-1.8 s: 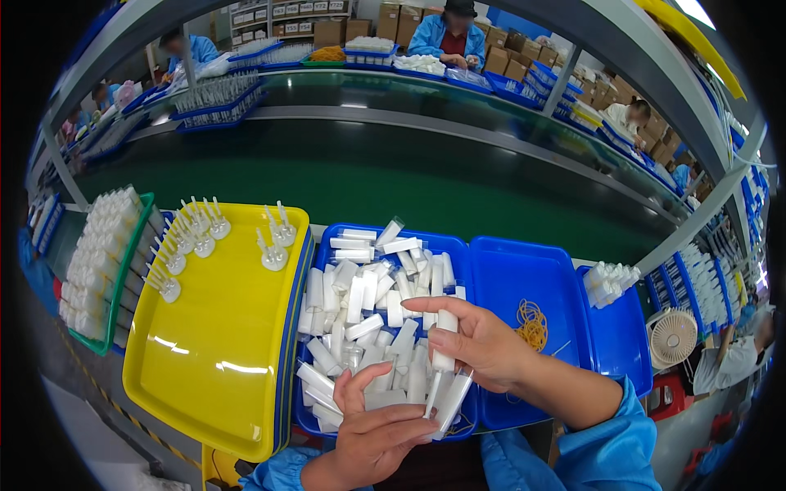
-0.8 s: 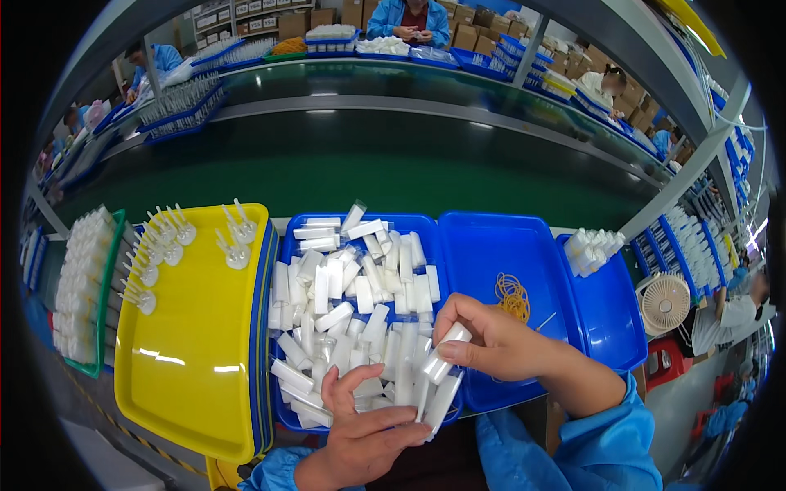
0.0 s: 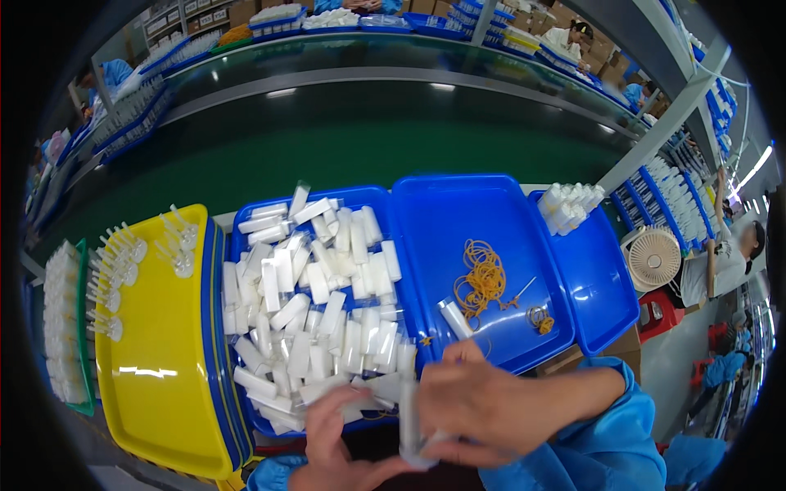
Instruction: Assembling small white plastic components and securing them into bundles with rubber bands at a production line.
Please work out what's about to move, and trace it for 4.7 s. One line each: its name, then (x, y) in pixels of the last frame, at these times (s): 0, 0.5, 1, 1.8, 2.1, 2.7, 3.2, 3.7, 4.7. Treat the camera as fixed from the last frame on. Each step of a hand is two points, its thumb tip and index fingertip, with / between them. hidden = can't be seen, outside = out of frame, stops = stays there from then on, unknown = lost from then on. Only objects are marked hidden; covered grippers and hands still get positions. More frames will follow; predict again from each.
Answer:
white pronged holder with tubes: (415, 430) (411, 453) (402, 434) (379, 435) (397, 443) (408, 440) (568, 288) (615, 211) (593, 198)
yellow rubber band: hidden hidden (479, 271) (442, 402) (426, 389) hidden hidden hidden hidden
white pronged holder with tubes: (111, 327) (111, 327) (111, 327) (111, 327) (111, 327) (111, 327) (111, 327) (111, 327) (102, 292)
left hand: (415, 462)/(344, 387) (442, 478)/(440, 448) (432, 439)/(420, 429) (424, 470)/(416, 442) (420, 438)/(377, 371) (427, 426)/(331, 379) (429, 470)/(381, 382) outside (109, 322)/(106, 307)
right hand: (434, 455)/(431, 433) (456, 293)/(457, 276) (482, 276)/(485, 268) (446, 379)/(445, 375) (538, 333)/(511, 373) (448, 452)/(401, 403) (429, 487)/(414, 467) (612, 210)/(626, 201) (374, 251)/(362, 234)

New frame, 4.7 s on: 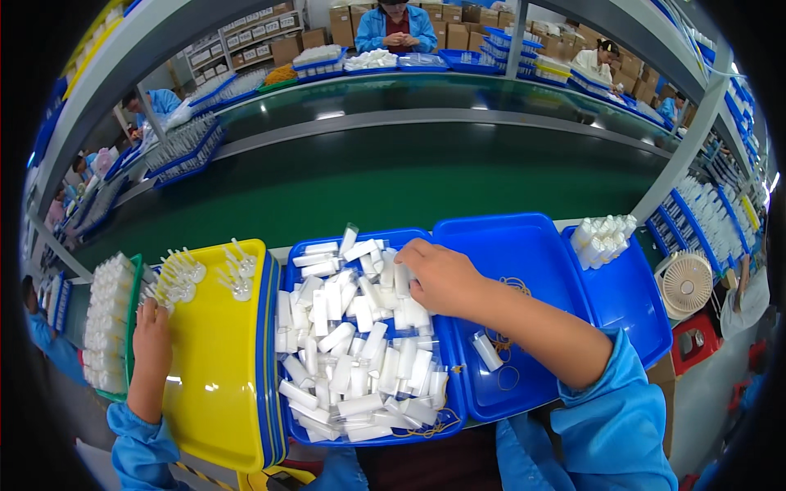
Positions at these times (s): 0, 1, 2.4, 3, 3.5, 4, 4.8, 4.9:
white pronged holder with tubes: (160, 302) (262, 450) (400, 431) (371, 447) (372, 425) (400, 414) stops
white tube with clear casing: (403, 277) (461, 361) (467, 397) (395, 441) (392, 409) (423, 403) (425, 418) (419, 414)
white tube with clear casing: hidden hidden hidden hidden (383, 278) (411, 350) (422, 362) (419, 367)
left hand: (163, 328)/(162, 315) (291, 465)/(278, 460) (408, 449)/(402, 437) (385, 463)/(373, 452) (379, 444)/(366, 436) (402, 434)/(404, 431) stops
right hand: (416, 288)/(407, 273) (471, 360)/(463, 346) (467, 386)/(450, 356) (405, 435)/(379, 404) (396, 296)/(385, 289) (404, 322)/(387, 315) (418, 344)/(417, 348) (417, 356)/(422, 353)

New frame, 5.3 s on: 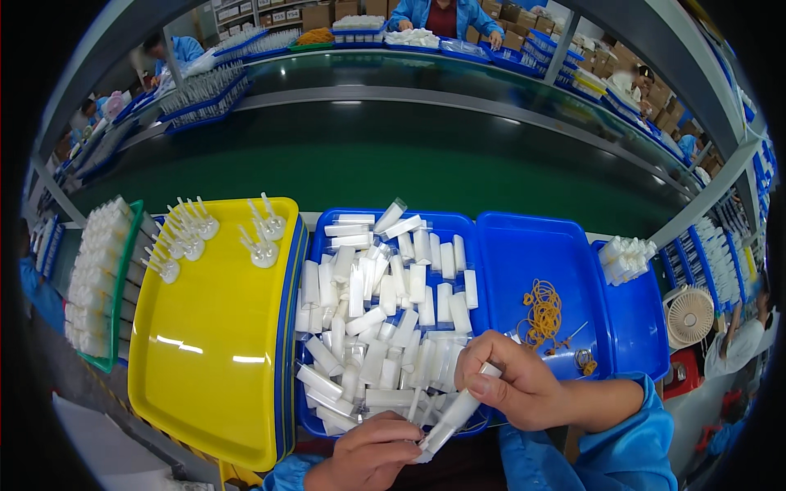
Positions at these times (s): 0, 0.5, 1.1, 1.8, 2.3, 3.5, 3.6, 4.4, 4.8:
white pronged holder with tubes: (430, 439) (395, 418) (407, 406) (433, 423) (421, 435) (433, 401) (437, 406) (466, 415) (479, 428)
white tube with clear casing: (467, 403) (396, 406) hidden hidden hidden hidden hidden hidden hidden
white tube with clear casing: hidden hidden (399, 317) (454, 370) (433, 427) hidden hidden hidden hidden
white tube with clear casing: hidden hidden hidden hidden hidden (447, 305) (454, 310) (489, 358) (495, 418)
left hand: (421, 453)/(418, 448) (390, 442)/(378, 435) (399, 431)/(398, 429) (420, 446)/(423, 451) (415, 449)/(397, 441) (420, 432)/(423, 429) (423, 433)/(426, 430) (452, 443)/(452, 436) (468, 458)/(454, 443)
right hand: (466, 385)/(465, 380) (375, 363)/(368, 346) (402, 322)/(374, 283) (456, 371)/(424, 316) (436, 432)/(401, 383) (430, 300)/(432, 278) (429, 309)/(432, 284) (488, 355)/(479, 344) (496, 408)/(493, 399)

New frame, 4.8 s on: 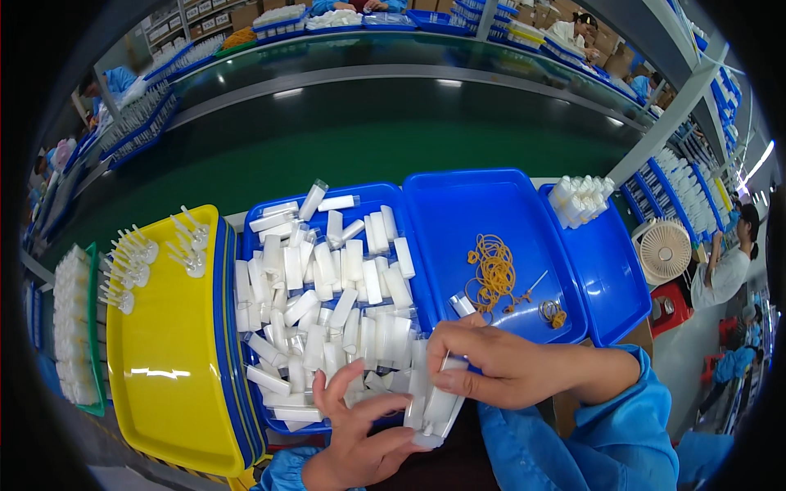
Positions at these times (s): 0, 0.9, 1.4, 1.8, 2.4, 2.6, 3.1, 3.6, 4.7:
white pronged holder with tubes: (430, 408) (427, 445) (409, 407) (430, 430) (452, 435) (474, 430) (635, 213) (605, 198) (599, 197)
yellow rubber band: hidden (479, 293) (474, 338) (462, 370) hidden hidden hidden hidden hidden
white pronged holder with tubes: (122, 300) (122, 300) (122, 300) (122, 300) (122, 300) (122, 300) (122, 300) (123, 297) (197, 404)
left hand: (426, 440)/(407, 426) (460, 470)/(454, 446) (445, 414)/(431, 403) (436, 429)/(398, 354) (440, 420)/(395, 369) (449, 436)/(442, 389) (229, 436)/(185, 411) (131, 314)/(125, 291) (203, 417)/(187, 405)
right hand: (442, 384)/(439, 375) (478, 283)/(475, 273) (485, 335)/(491, 332) (541, 326)/(524, 357) (488, 425)/(453, 366) (464, 452)/(448, 421) (642, 207)/(646, 204) (613, 194)/(621, 194) (384, 244)/(356, 221)

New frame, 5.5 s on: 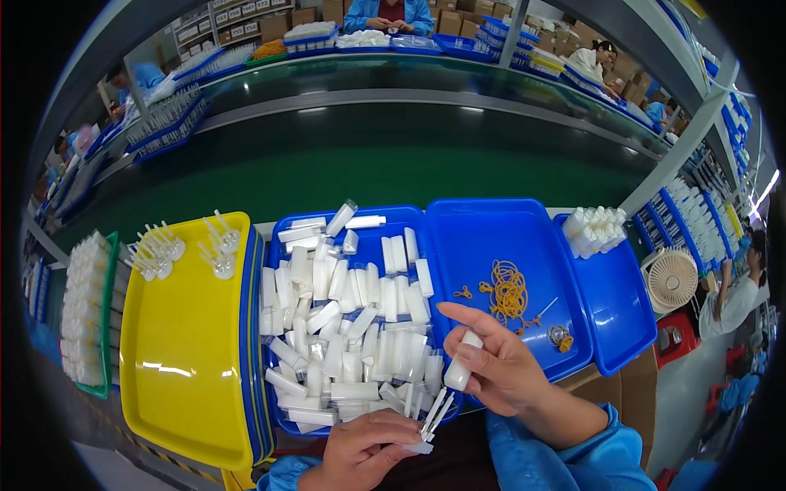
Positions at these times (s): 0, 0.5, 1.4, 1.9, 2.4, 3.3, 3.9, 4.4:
white pronged holder with tubes: (420, 435) (422, 426) (365, 417) (392, 406) (392, 412) (353, 412) (394, 393) (388, 396)
white tube with clear casing: (463, 361) (461, 373) (379, 395) (408, 392) (413, 409) hidden hidden hidden
white tube with clear casing: hidden hidden (366, 279) (402, 332) (419, 360) (369, 387) hidden hidden
white tube with clear casing: hidden hidden hidden (363, 279) (363, 279) (358, 284) (382, 329) (384, 361)
left hand: (413, 445)/(412, 439) (417, 441)/(417, 432) (368, 436)/(353, 419) (390, 422)/(387, 415) (390, 437)/(392, 435) (367, 438)/(357, 429) (389, 418)/(388, 416) (389, 430)/(385, 425)
right hand: (464, 350)/(445, 312) (463, 370)/(455, 315) (380, 288)/(369, 283) (393, 305)/(375, 303) (413, 356)/(414, 344) (373, 290)/(365, 282) (395, 323)/(379, 310) (407, 358)/(403, 350)

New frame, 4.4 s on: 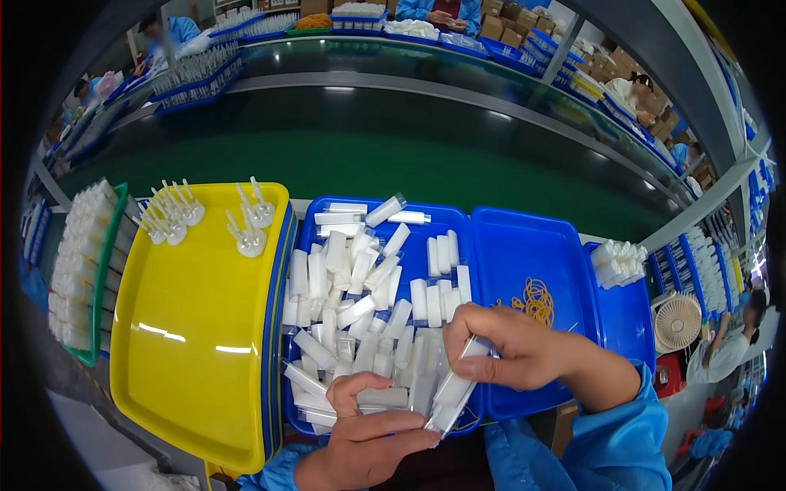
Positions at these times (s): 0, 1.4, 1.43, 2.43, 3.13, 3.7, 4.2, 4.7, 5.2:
white pronged holder with tubes: (437, 408) (453, 420) (452, 420) (471, 459) (443, 466) (436, 426) (469, 443) (493, 461) (600, 336)
white tube with clear casing: hidden (460, 352) (463, 353) (478, 461) hidden hidden hidden hidden hidden
yellow rubber band: hidden hidden hidden hidden (533, 299) (533, 347) (501, 418) (492, 461) (600, 336)
left hand: (422, 440)/(421, 435) (433, 446)/(428, 436) (432, 445)/(427, 436) outside/(452, 425) outside/(469, 473) (474, 438)/(463, 425) (470, 440)/(476, 378) (484, 456)/(472, 421) (468, 478)/outside
right hand: (463, 370)/(455, 361) (457, 357)/(436, 354) (459, 360)/(439, 356) (490, 487)/(481, 485) (539, 297)/(543, 297) (543, 348)/(545, 342) (581, 432)/(527, 439) (517, 465)/(506, 418) (601, 353)/(617, 330)

